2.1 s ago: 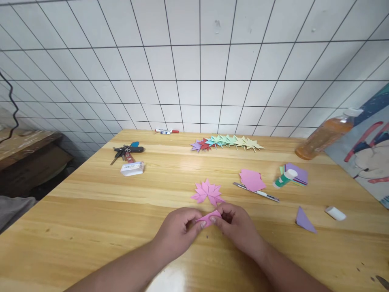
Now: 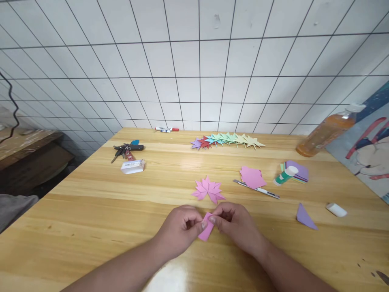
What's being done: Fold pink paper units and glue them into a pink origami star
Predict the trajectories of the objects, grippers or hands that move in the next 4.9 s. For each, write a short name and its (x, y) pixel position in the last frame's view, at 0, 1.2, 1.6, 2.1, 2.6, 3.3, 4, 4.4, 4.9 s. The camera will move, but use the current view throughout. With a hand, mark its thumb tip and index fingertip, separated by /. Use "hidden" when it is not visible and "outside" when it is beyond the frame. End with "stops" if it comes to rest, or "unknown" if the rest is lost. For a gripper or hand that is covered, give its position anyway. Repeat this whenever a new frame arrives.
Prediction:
small folded pink paper: (207, 228) (206, 236) (205, 242) (201, 224) (203, 223) (202, 208) (193, 201) (184, 191) (182, 189)
silver craft knife: (257, 188) (257, 188) (257, 188) (257, 188) (257, 188) (257, 188) (249, 202) (239, 201) (208, 212)
left hand: (207, 221)/(202, 234) (203, 219)/(202, 229) (205, 225)/(202, 231) (196, 207)/(194, 215) (197, 207)/(194, 214) (203, 213)/(202, 218) (199, 206)/(201, 208) (190, 194)/(192, 195) (188, 193)/(189, 192)
right hand: (208, 218)/(212, 221) (207, 227)/(209, 236) (207, 231)/(210, 242) (210, 226)/(209, 233) (212, 219)/(209, 217) (241, 194)/(241, 196) (260, 205)/(261, 209) (247, 208)/(238, 204) (216, 215)/(209, 213)

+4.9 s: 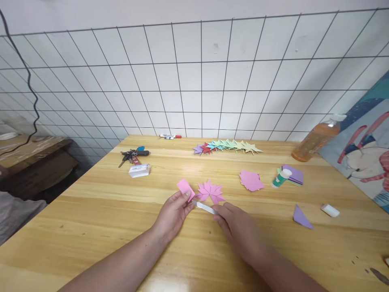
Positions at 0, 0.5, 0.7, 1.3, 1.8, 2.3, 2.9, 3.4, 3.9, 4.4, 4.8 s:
small folded pink paper: (186, 190) (185, 190) (185, 190) (185, 190) (185, 190) (186, 190) (190, 194) (190, 194) (190, 193) (191, 195) (192, 197)
silver craft knife: (210, 210) (211, 207) (211, 207) (211, 207) (210, 207) (211, 207) (212, 208) (214, 206) stops
left hand: (192, 193)/(192, 192) (191, 193)/(191, 193) (191, 193)/(191, 193) (191, 193)/(191, 193) (192, 193)/(192, 193) (192, 194)/(193, 193) (198, 198)/(201, 203) (198, 197)/(201, 202) (199, 198)/(200, 202) stops
right hand: (218, 213)/(211, 213) (218, 214)/(212, 203) (218, 214)/(212, 203) (219, 215)/(212, 203) (218, 215)/(212, 202) (219, 214)/(213, 202) (219, 215)/(213, 204) (221, 212)/(215, 200) (221, 212)/(215, 201) (222, 212)/(215, 200) (223, 210)/(216, 198)

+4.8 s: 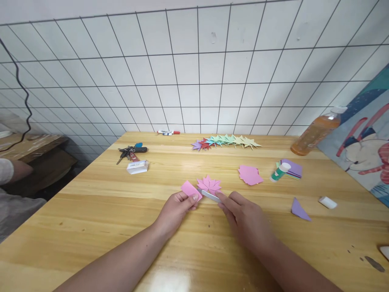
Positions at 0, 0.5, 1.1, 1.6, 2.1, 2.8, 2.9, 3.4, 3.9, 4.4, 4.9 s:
small folded pink paper: (191, 191) (187, 188) (187, 188) (190, 189) (193, 193) (195, 195) (195, 195) (197, 197) (198, 199) (199, 199) (196, 197)
left hand: (198, 195)/(201, 197) (194, 189)/(196, 192) (194, 189)/(197, 191) (198, 193)/(200, 195) (193, 188)/(202, 189) (198, 193)/(206, 194) (198, 192)/(205, 193) (199, 194)/(207, 194) (200, 195)/(209, 194) (199, 193)/(207, 195) (196, 191)/(204, 191)

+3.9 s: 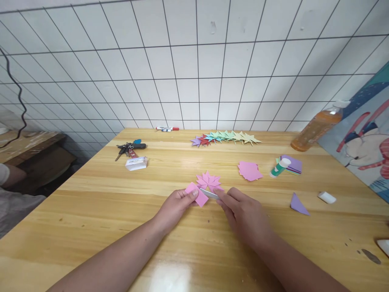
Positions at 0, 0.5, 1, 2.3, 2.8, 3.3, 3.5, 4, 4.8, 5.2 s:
small folded pink paper: (197, 195) (198, 195) (195, 192) (201, 200) (201, 201) (204, 203) (204, 203) (200, 199) (200, 202) (200, 203)
silver craft knife: (213, 195) (214, 197) (213, 196) (212, 196) (214, 195) (216, 195) (216, 196) (241, 176) (233, 182) (240, 185)
left hand: (199, 191)/(208, 190) (198, 189)/(206, 191) (195, 187)/(203, 187) (200, 194)/(206, 202) (201, 196)/(205, 205) (208, 203)/(217, 211) (206, 201)/(216, 206) (201, 194)/(206, 197) (206, 201)/(198, 200) (206, 202)/(200, 203)
right hand: (222, 202)/(214, 191) (221, 202)/(213, 192) (222, 202)/(214, 192) (220, 203)/(212, 192) (223, 201)/(215, 189) (213, 205)/(208, 205) (215, 202)/(215, 209) (244, 183)/(243, 187) (233, 188)/(230, 184) (211, 208)/(204, 212)

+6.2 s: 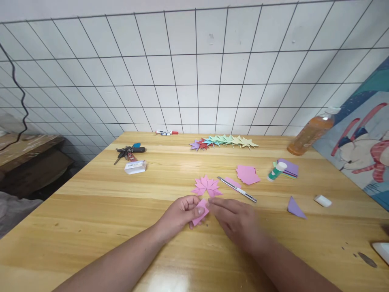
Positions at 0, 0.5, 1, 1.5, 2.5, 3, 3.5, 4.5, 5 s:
small folded pink paper: (201, 212) (201, 211) (203, 213) (203, 212) (206, 213) (206, 215) (207, 215) (208, 226) (211, 224)
left hand: (206, 209)/(204, 213) (207, 208)/(204, 212) (210, 210)/(205, 213) (210, 209)/(204, 213) (209, 212)/(207, 217) (209, 212)/(206, 222) (210, 214)/(207, 222) (205, 216)/(207, 218) (204, 217)/(206, 219)
right hand: (217, 211)/(205, 203) (212, 210)/(206, 210) (210, 209)/(206, 210) (209, 209)/(205, 208) (210, 212)/(209, 212) (210, 212)/(211, 212) (210, 214)/(212, 214) (211, 218)/(211, 221) (211, 218)/(210, 221)

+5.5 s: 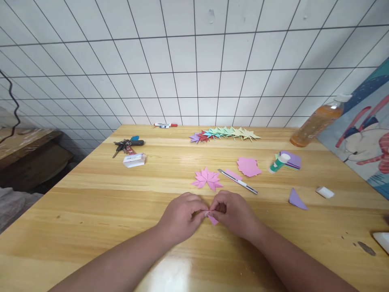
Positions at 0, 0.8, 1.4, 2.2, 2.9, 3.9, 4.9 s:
small folded pink paper: (212, 217) (209, 214) (219, 219) (213, 210) (212, 209) (210, 207) (213, 214)
green and white glue stick: (280, 162) (280, 162) (280, 162) (280, 162) (279, 159) (217, 206) (216, 200)
left hand: (206, 211)/(210, 215) (204, 212)/(206, 216) (207, 217)/(217, 219) (208, 214)/(208, 217) (204, 219)/(209, 219) (205, 231)/(212, 218) (204, 231)/(215, 215)
right hand: (212, 212)/(214, 216) (210, 211)/(211, 213) (221, 211)/(219, 214) (221, 197)/(217, 191) (272, 163)/(277, 156) (213, 209)/(213, 207) (211, 205)/(212, 203)

